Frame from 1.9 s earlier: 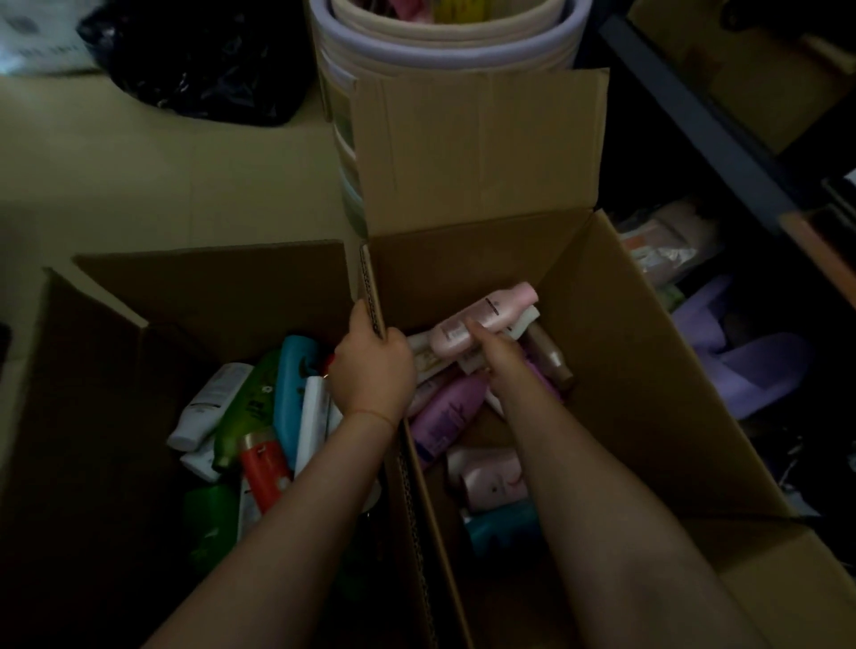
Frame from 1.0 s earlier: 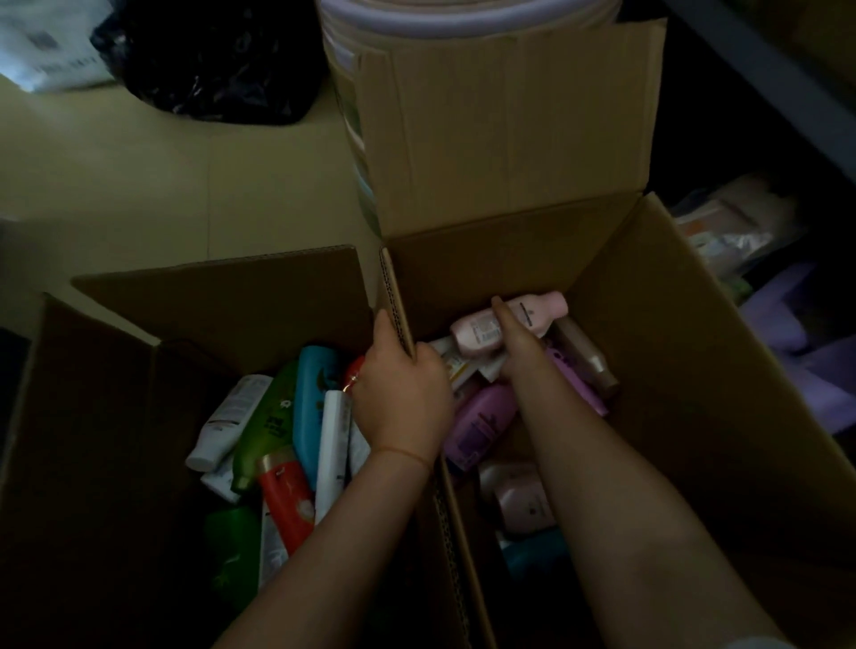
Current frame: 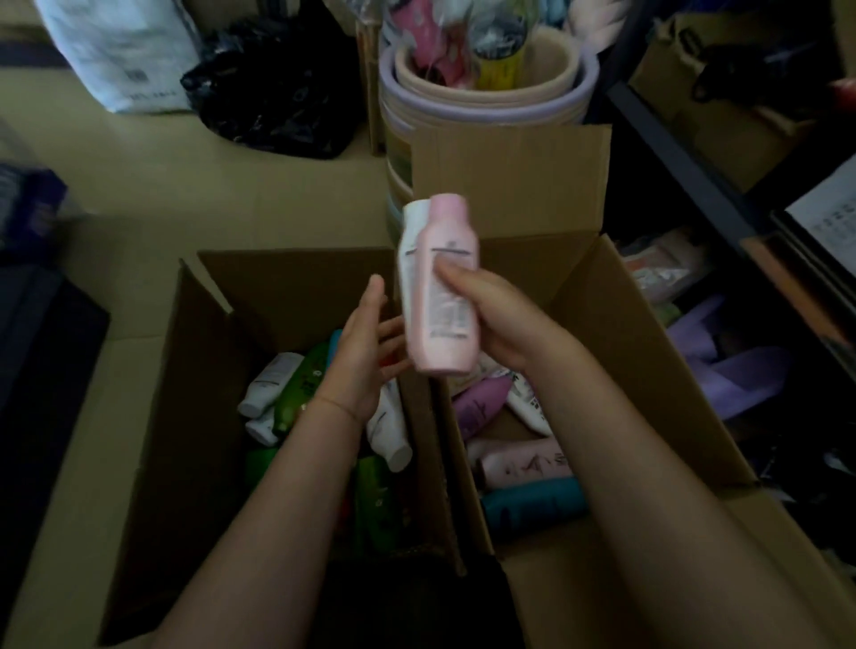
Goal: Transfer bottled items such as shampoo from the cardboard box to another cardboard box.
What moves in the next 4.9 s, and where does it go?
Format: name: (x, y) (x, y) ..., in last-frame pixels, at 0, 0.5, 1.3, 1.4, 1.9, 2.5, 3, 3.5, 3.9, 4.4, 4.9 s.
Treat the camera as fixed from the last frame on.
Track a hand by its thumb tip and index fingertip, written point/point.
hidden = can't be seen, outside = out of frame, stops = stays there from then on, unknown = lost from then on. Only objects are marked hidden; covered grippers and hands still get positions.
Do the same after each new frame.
slim light pink bottle: (445, 285) (336, 448) (393, 502) stops
small white bottle: (412, 261) (305, 383) (269, 483) stops
white Rocien bottle with green picture: hidden (455, 344) (455, 344) (455, 344) (468, 342) (476, 331) (478, 332) (474, 329) (491, 314) (408, 304) (281, 400)
white and gold Pantene bottle: hidden (459, 374) (460, 363) (461, 361) (453, 360) (475, 354) (476, 368) (476, 372) (496, 356) (463, 325) (321, 484)
left hand: (385, 280)/(403, 298) (323, 377)/(291, 381) (437, 337)/(421, 298) (438, 331)/(429, 300) (440, 306)/(428, 293) (440, 304)/(426, 292) (437, 305)/(432, 297) (437, 305)/(435, 297) (441, 300)/(434, 294) (418, 279)/(426, 285) (354, 337)/(350, 335)
right hand: (431, 264)/(418, 279) (472, 334)/(457, 339) (456, 347)/(454, 365) (465, 340)/(465, 356) (453, 324)/(445, 336) (458, 319)/(448, 336) (470, 334)/(460, 337) (474, 332)/(464, 333) (509, 307)/(496, 304) (431, 269)/(416, 282) (433, 279)/(418, 287)

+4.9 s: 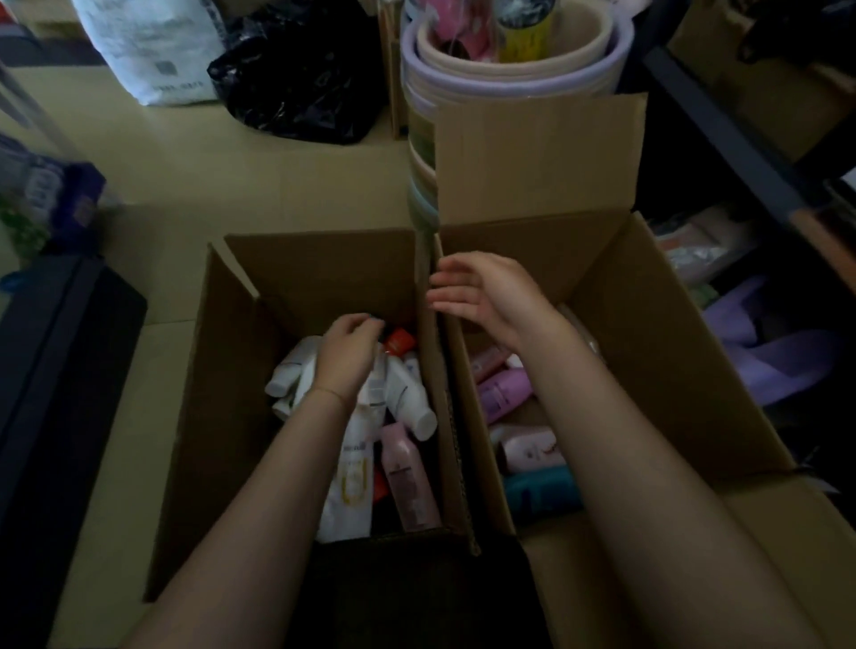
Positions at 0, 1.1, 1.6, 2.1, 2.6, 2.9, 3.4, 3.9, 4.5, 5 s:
white Rocien bottle with green picture: (308, 381) (338, 371) stops
purple shampoo bottle: (503, 393) (496, 370) (491, 331) (494, 326) (497, 321) (493, 321) (489, 311) (532, 297) (363, 395) (401, 384)
tall shiny rose pink bottle: (488, 361) (488, 361) (488, 361) (496, 343) (503, 327) (476, 341) (480, 332) (513, 362) (365, 467) (342, 417)
left hand: (377, 319)/(373, 317) (463, 301)/(447, 281) (464, 301)/(448, 284) (468, 297)/(449, 285) (467, 298)/(447, 281) (465, 299)/(446, 281) (462, 303)/(445, 283) (451, 267)/(457, 292) (364, 353)/(368, 362) (502, 306)/(438, 282)
right hand: (456, 259)/(440, 268) (495, 352)/(487, 362) (478, 328)/(483, 355) (474, 324)/(468, 348) (474, 315)/(469, 343) (482, 310)/(474, 336) (487, 296)/(479, 311) (526, 286)/(524, 289) (352, 339)/(357, 350) (535, 306)/(525, 306)

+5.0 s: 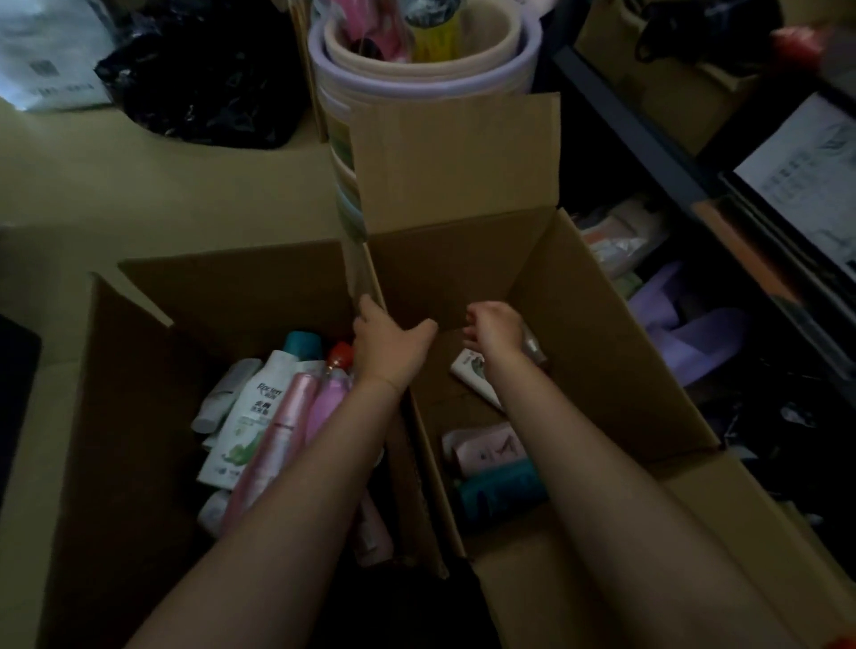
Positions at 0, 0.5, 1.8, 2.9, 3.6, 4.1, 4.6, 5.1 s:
purple shampoo bottle: (497, 341) (491, 333) (454, 346) (218, 426) stops
brown shampoo bottle: (534, 348) (507, 318) (476, 332) (340, 346) (342, 353) stops
wide pale pink bottle: (490, 448) (490, 448) (490, 448) (490, 448) (483, 455) (479, 459) (473, 447) (481, 331)
beige shampoo bottle: (459, 440) (459, 440) (459, 440) (459, 440) (459, 440) (455, 440) (447, 391) (436, 326)
left hand: (436, 316)/(370, 294) (407, 317)/(367, 277) (414, 316)/(371, 278) (357, 345)/(333, 328) (405, 335)/(372, 301) (407, 335)/(374, 302) (404, 333)/(369, 300) (387, 300)/(385, 312)
right hand: (472, 310)/(463, 310) (495, 355)/(521, 325) (453, 344)/(467, 353) (392, 293)/(374, 299) unknown

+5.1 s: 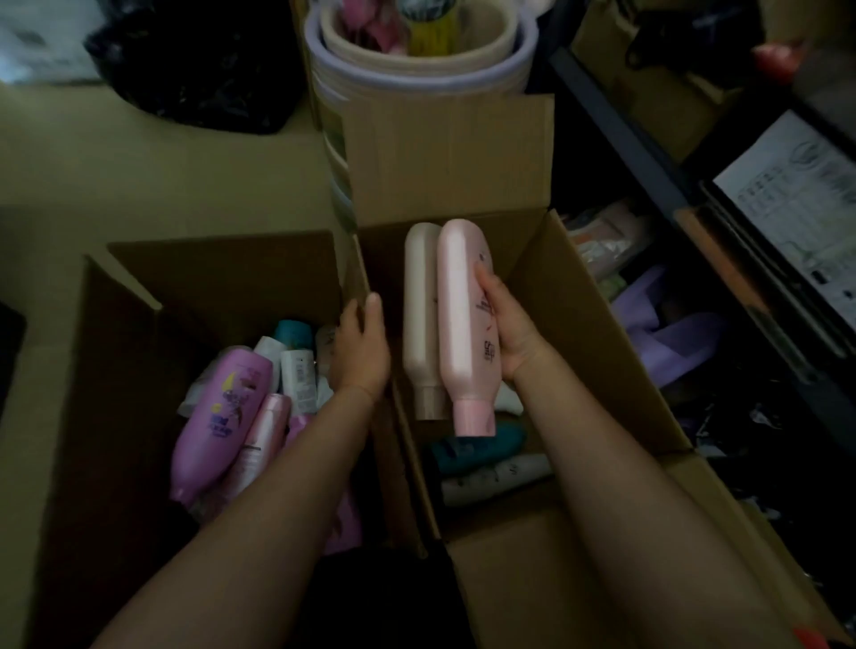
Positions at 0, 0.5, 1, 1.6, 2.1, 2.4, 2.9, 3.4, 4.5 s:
wide pale pink bottle: (467, 325) (283, 377) (236, 349) stops
beige shampoo bottle: (423, 318) (359, 351) (298, 382) stops
white Rocien bottle with green picture: (507, 399) (507, 399) (507, 399) (466, 378) (462, 391) (452, 357) (377, 308) (232, 341) (185, 364)
teal shampoo bottle: (477, 450) (477, 450) (477, 450) (477, 450) (477, 450) (477, 450) (477, 450) (477, 450) (445, 432)
left hand: (375, 291)/(373, 303) (280, 348)/(268, 339) (382, 333)/(355, 302) (434, 310)/(434, 344) (439, 310)/(439, 345) (451, 311)/(443, 347) (386, 293)/(368, 280) (308, 327)/(289, 308) (415, 318)/(397, 292)
right hand: (465, 270)/(435, 287) (262, 322)/(254, 352) (429, 272)/(403, 278) (459, 378)/(475, 368) (457, 411)/(471, 385) (434, 348)/(443, 355) (399, 282)/(383, 285) (402, 315)/(390, 330) (454, 450)/(455, 420)

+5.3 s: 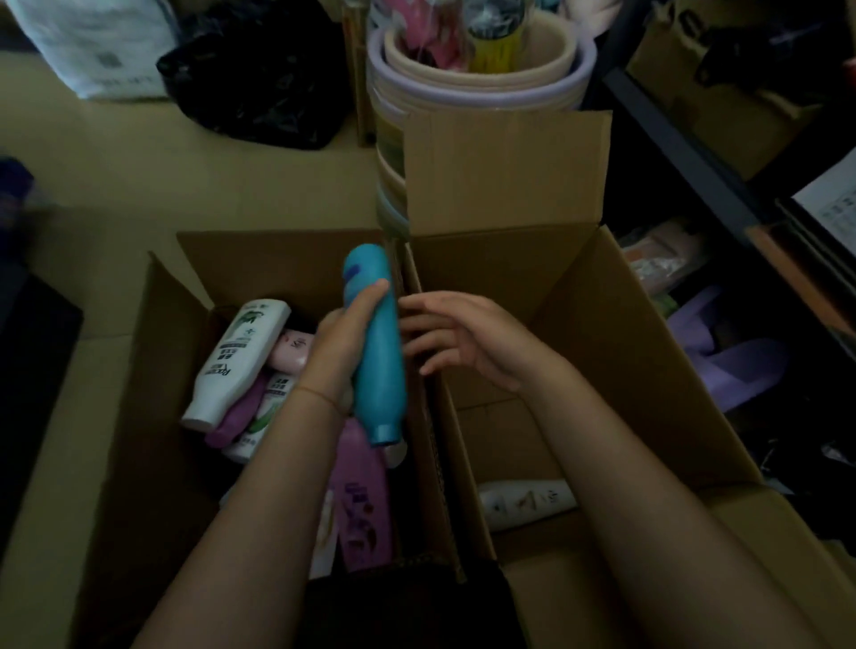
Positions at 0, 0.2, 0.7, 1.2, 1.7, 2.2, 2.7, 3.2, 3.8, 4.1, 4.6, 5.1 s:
white and gold Pantene bottle: (324, 535) (324, 535) (324, 535) (324, 535) (324, 535) (324, 535) (324, 535) (324, 535) (324, 535) (309, 529) (290, 567) outside
purple shampoo bottle: (360, 498) (360, 498) (360, 498) (360, 498) (360, 498) (360, 498) (360, 498) (360, 498) (360, 498) (365, 495) (354, 522) outside
tall shiny rose pink bottle: (264, 519) (264, 519) (264, 519) (264, 519) (264, 519) (264, 519) (264, 519) (264, 519) (264, 519) (244, 557) (220, 592) outside
wide pale pink bottle: (292, 351) (292, 351) (292, 351) (292, 351) (292, 351) (292, 351) (292, 351) (292, 351) (292, 351) (312, 337) (298, 350) (244, 390)
beige shampoo bottle: (355, 383) (355, 383) (355, 383) (355, 383) (355, 383) (355, 383) (355, 383) (355, 383) (355, 383) (344, 358) (329, 365) (277, 448)
white Rocien bottle with green picture: (237, 363) (237, 363) (237, 363) (237, 363) (237, 363) (237, 363) (237, 363) (237, 363) (237, 363) (233, 353) (207, 370) (67, 409)
teal shampoo bottle: (374, 344) (329, 396) (309, 430) (309, 430) (309, 430) (309, 430) (309, 430) (309, 430) (309, 430) (307, 435) (289, 459) (167, 601)
pearl white shampoo bottle: (527, 503) (527, 503) (527, 503) (527, 503) (518, 490) (510, 368) (311, 376) (241, 445) (236, 399) (227, 392) (180, 417) outside
smaller open cardboard box: (274, 422) (274, 422) (274, 422) (274, 422) (274, 422) (274, 422) (274, 422) (274, 422) (286, 405) (302, 402) (294, 427) (189, 587)
left hand: (388, 286)/(388, 308) (364, 351)/(323, 353) (475, 344)/(423, 312) (446, 324)/(409, 305) (450, 322)/(409, 304) (460, 309)/(414, 308) (278, 300)/(288, 328) (286, 336)/(293, 346) (206, 318)/(187, 299) (163, 403)/(150, 429) (121, 447)/(103, 480) outside
right hand: (425, 298)/(405, 304) (436, 286)/(413, 295) (491, 337)/(477, 346) (475, 470)/(491, 471) (486, 499)/(501, 496) (501, 293)/(476, 326) (327, 318)/(332, 317) (380, 360)/(386, 303) (378, 354)/(383, 317) (391, 355)/(403, 369) (396, 409)/(408, 430) outside

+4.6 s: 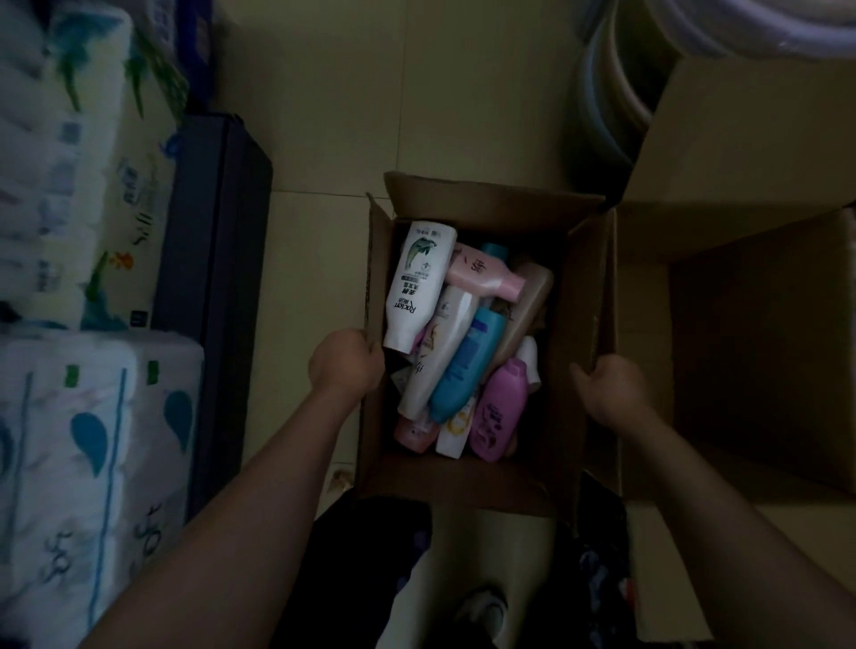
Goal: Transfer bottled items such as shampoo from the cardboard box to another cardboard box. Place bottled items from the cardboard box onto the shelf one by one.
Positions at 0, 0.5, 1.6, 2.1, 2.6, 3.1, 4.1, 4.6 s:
white and gold Pantene bottle: (456, 428) (409, 531) outside hidden hidden hidden outside outside
purple shampoo bottle: (499, 411) (470, 525) outside hidden hidden hidden outside outside
tall shiny rose pink bottle: (416, 432) (354, 527) outside hidden hidden hidden outside outside
wide pale pink bottle: (483, 274) (483, 345) outside hidden hidden hidden outside outside
beige shampoo bottle: (522, 310) (529, 404) outside hidden hidden hidden outside outside
white Rocien bottle with green picture: (419, 285) (388, 349) outside hidden hidden hidden hidden hidden
teal shampoo bottle: (467, 363) (434, 462) outside hidden hidden hidden outside outside
pearl white shampoo bottle: (437, 352) (394, 493) hidden hidden hidden hidden hidden hidden
smaller open cardboard box: (481, 348) (458, 470) outside hidden hidden hidden hidden hidden
left hand: (374, 342)/(361, 359) (306, 448)/(281, 492) unknown
right hand: (573, 365)/(584, 390) (575, 540)/(596, 596) unknown

